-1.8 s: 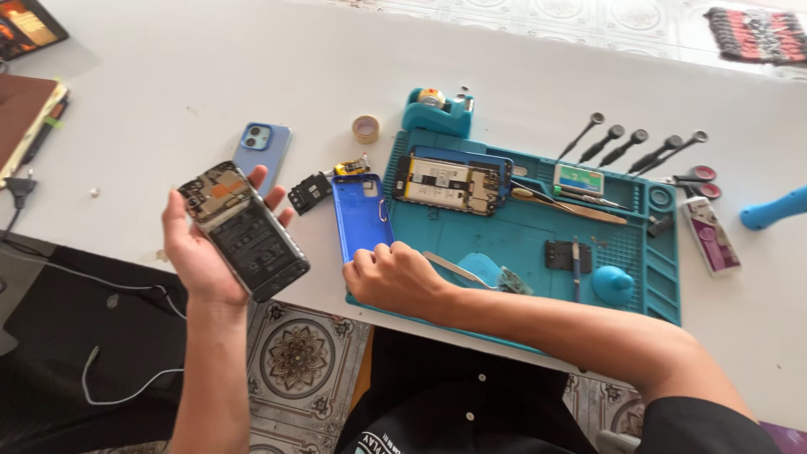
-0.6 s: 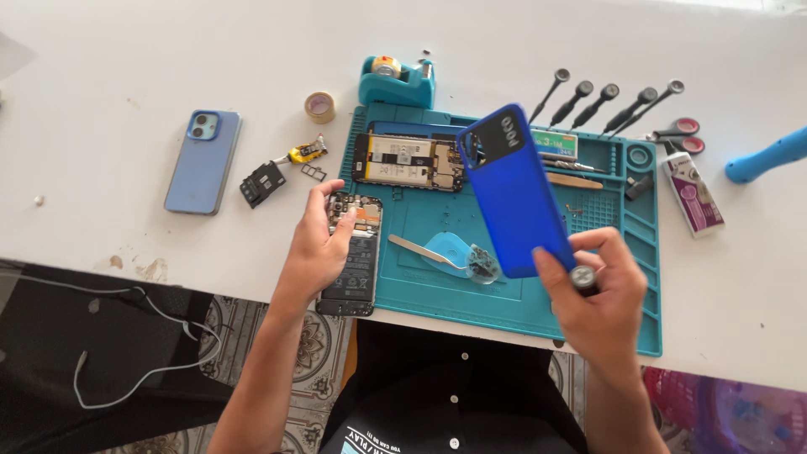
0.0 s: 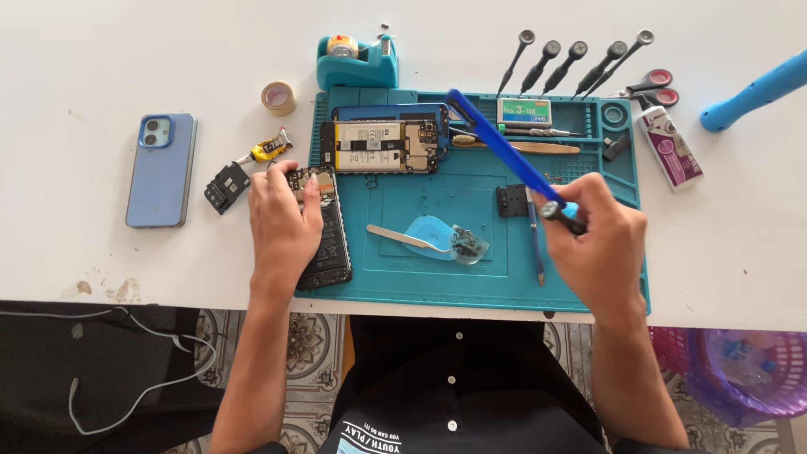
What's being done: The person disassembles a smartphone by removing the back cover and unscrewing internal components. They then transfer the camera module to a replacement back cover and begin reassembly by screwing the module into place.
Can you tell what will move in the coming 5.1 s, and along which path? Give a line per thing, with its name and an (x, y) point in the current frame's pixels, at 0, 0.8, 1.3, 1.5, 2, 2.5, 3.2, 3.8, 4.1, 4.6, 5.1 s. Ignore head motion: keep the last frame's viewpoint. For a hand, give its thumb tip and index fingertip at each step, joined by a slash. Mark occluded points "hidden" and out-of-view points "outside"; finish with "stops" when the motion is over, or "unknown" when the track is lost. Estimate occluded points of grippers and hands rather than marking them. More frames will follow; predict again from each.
blue POCO back cover: (507, 149) (571, 135) (585, 133) (588, 132) (589, 133) (579, 135) (569, 139) (558, 145) (564, 146) (563, 147) (557, 151)
opened phone with black battery: (322, 230) (315, 226) (315, 226) (315, 226) (315, 226) (315, 226) (315, 226) (315, 226) (315, 226) (333, 227) (395, 260)
dark precision screwdriver: (565, 217) (623, 221) (637, 220) (640, 220) (642, 222) (633, 225) (626, 222) (619, 223) stops
bunch of tweezers, blue pry pick and small bag: (432, 240) (447, 240) (456, 243) (463, 244) (455, 251) (450, 246) (307, 227) (250, 221) (245, 233) stops
black phone part with white markings: (227, 187) (227, 187) (227, 187) (227, 187) (227, 187) (227, 187) (227, 187) (220, 174) (216, 169) stops
left hand: (313, 179)/(291, 163) (427, 262)/(434, 228) (429, 242)/(448, 225) (478, 264)/(457, 223) (479, 271)/(445, 234) (464, 261)/(438, 243) (300, 204)/(285, 206) (261, 210)/(220, 190) (352, 245)/(266, 205) (351, 262)/(304, 200) (371, 300)/(403, 227)
right hand: (539, 196)/(558, 201) (598, 191)/(617, 200) (610, 194)/(631, 204) (612, 193)/(635, 199) (613, 191)/(639, 196) (607, 195)/(628, 202) (597, 191)/(618, 201) (590, 192)/(609, 200) (592, 193)/(613, 199) (595, 195)/(614, 205) (590, 196)/(608, 205)

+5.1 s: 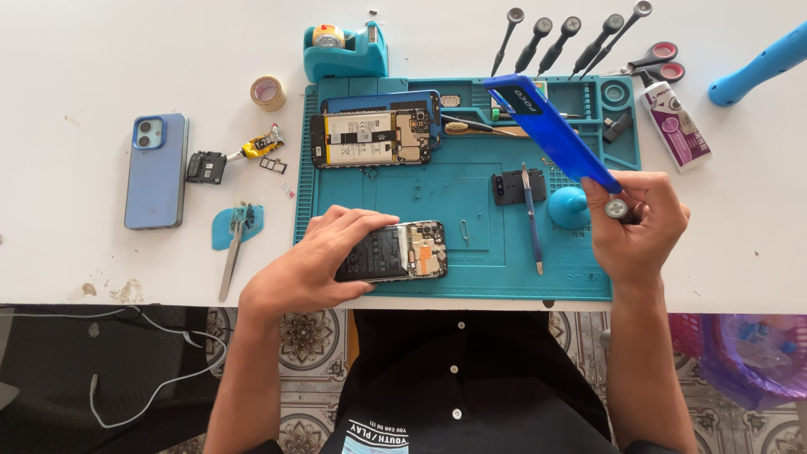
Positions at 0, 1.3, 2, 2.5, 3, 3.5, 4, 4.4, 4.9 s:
blue POCO back cover: (552, 132) (369, 255) (313, 219) (325, 208) (324, 203) (324, 203) (324, 203) (324, 203) (334, 199)
opened phone with black battery: (388, 252) hidden (405, 251) stops
dark precision screwdriver: (620, 211) (478, 306) (538, 302) (530, 256) (592, 220) (619, 214) (562, 239) (542, 212) (572, 212)
black camera module cover plate: (518, 187) (518, 187) (518, 187) (518, 187) (518, 187) (516, 159) (455, 210) (504, 188) (530, 191)
left hand: (367, 292)/(396, 218) (395, 287)/(345, 195) (346, 244)/(268, 206) (338, 242)/(254, 204) (475, 228)/(451, 160) (504, 167)/(498, 143) (459, 203)/(460, 164) (419, 161)/(413, 111) (330, 242)/(298, 167)
right hand: (589, 178)/(608, 187) (439, 284)/(461, 265) (500, 304)/(516, 272) (502, 257)/(517, 232) (576, 212)/(593, 197) (610, 200)/(617, 189) (518, 228)/(530, 211) (514, 202)/(518, 213) (550, 198)/(556, 189)

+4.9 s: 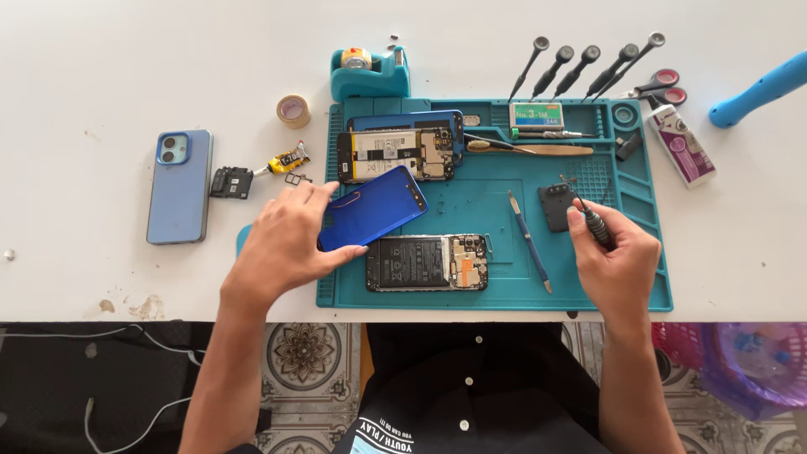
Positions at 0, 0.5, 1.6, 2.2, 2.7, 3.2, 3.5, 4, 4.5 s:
blue POCO back cover: (368, 212) (449, 164) (412, 152) (417, 150) (419, 151) (418, 148) (420, 150) (430, 165) (445, 183)
dark precision screwdriver: (595, 224) (554, 140) (484, 194) (469, 211) (470, 196) (489, 209) (499, 207) (538, 226) (576, 231)
left hand: (360, 255)/(328, 182) (422, 200)/(434, 124) (404, 184)/(399, 123) (400, 181)/(396, 126) (400, 183)/(396, 124) (397, 181)/(393, 120) (397, 181)/(394, 121) (404, 197)/(400, 135) (407, 221)/(415, 161)
right hand: (573, 211)/(578, 203) (527, 146)/(526, 141) (480, 203)/(479, 184) (472, 221)/(467, 204) (469, 204)/(467, 189) (492, 219)/(488, 201) (502, 217)/(499, 200) (542, 239)/(539, 219) (578, 241)/(581, 223)

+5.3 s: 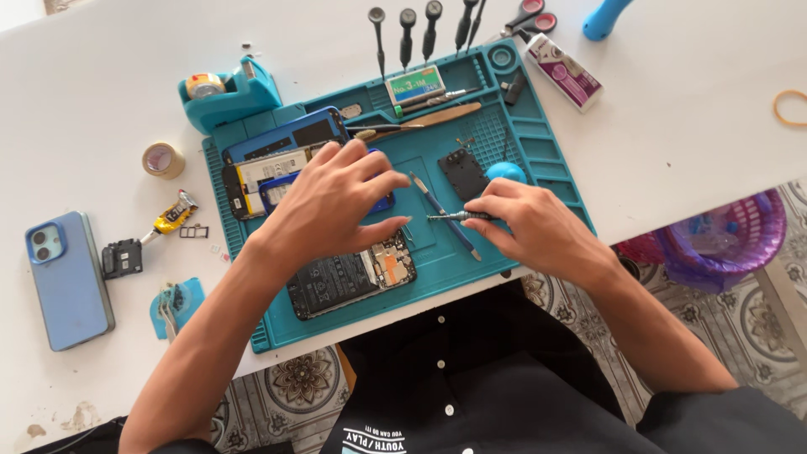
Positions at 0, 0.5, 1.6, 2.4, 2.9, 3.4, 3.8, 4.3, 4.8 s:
blue POCO back cover: (296, 193) (296, 193) (296, 193) (296, 193) (296, 193) (296, 193) (329, 190) (247, 216) (321, 192)
dark precision screwdriver: (467, 216) (539, 209) (591, 214) (544, 212) (549, 195) (533, 163) (518, 163) (532, 164) (473, 166)
left hand: (407, 221)/(402, 183) (472, 251)/(471, 192) (486, 219)/(482, 215) (491, 242)/(492, 219) (490, 226)/(490, 219) (294, 196)/(250, 225) (275, 205)/(267, 206) (254, 151)/(248, 125) (327, 187)/(321, 168)
right hand: (468, 225)/(468, 208) (526, 212)/(531, 201) (578, 209)/(586, 204) (530, 209)/(533, 202) (546, 192)/(546, 182) (539, 158)/(527, 150) (523, 158)/(514, 150) (535, 157)/(524, 151) (477, 155)/(472, 154)

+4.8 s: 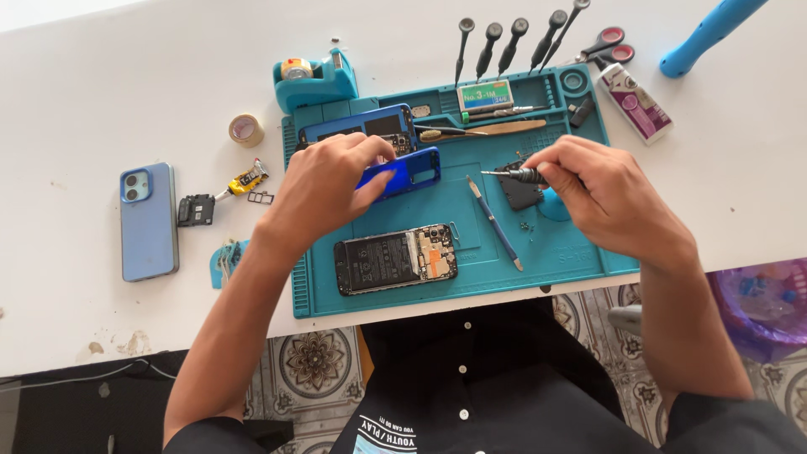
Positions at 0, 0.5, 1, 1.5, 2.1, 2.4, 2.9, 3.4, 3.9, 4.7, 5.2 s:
blue POCO back cover: (393, 175) (402, 199) (380, 193) (383, 214) stops
dark precision screwdriver: (533, 177) (470, 186) (454, 184) (455, 192) (454, 194) (453, 200) stops
left hand: (391, 177)/(388, 158) (388, 215)/(403, 189) (403, 227)/(384, 229) (417, 240)/(402, 215) (405, 232)/(398, 227) (405, 242)/(399, 237) (413, 256)/(407, 241) (413, 256)/(403, 234) (398, 245)/(399, 230) (409, 253)/(404, 239) (400, 253)/(405, 237)
right hand: (539, 167)/(534, 165) (451, 207)/(453, 178) (446, 195)/(441, 180) (446, 204)/(438, 195) (450, 206)/(438, 196) (447, 213)/(437, 203) stops

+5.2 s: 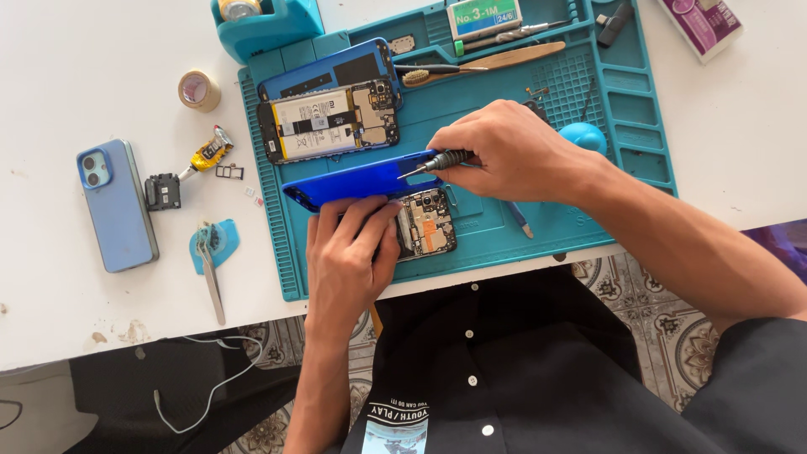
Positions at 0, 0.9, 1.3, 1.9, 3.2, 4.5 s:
left hand: (390, 223)/(394, 204) (401, 225)/(401, 207) (406, 228)/(404, 206) (416, 243)/(400, 211) (414, 230)/(403, 208) (409, 228)/(406, 208)

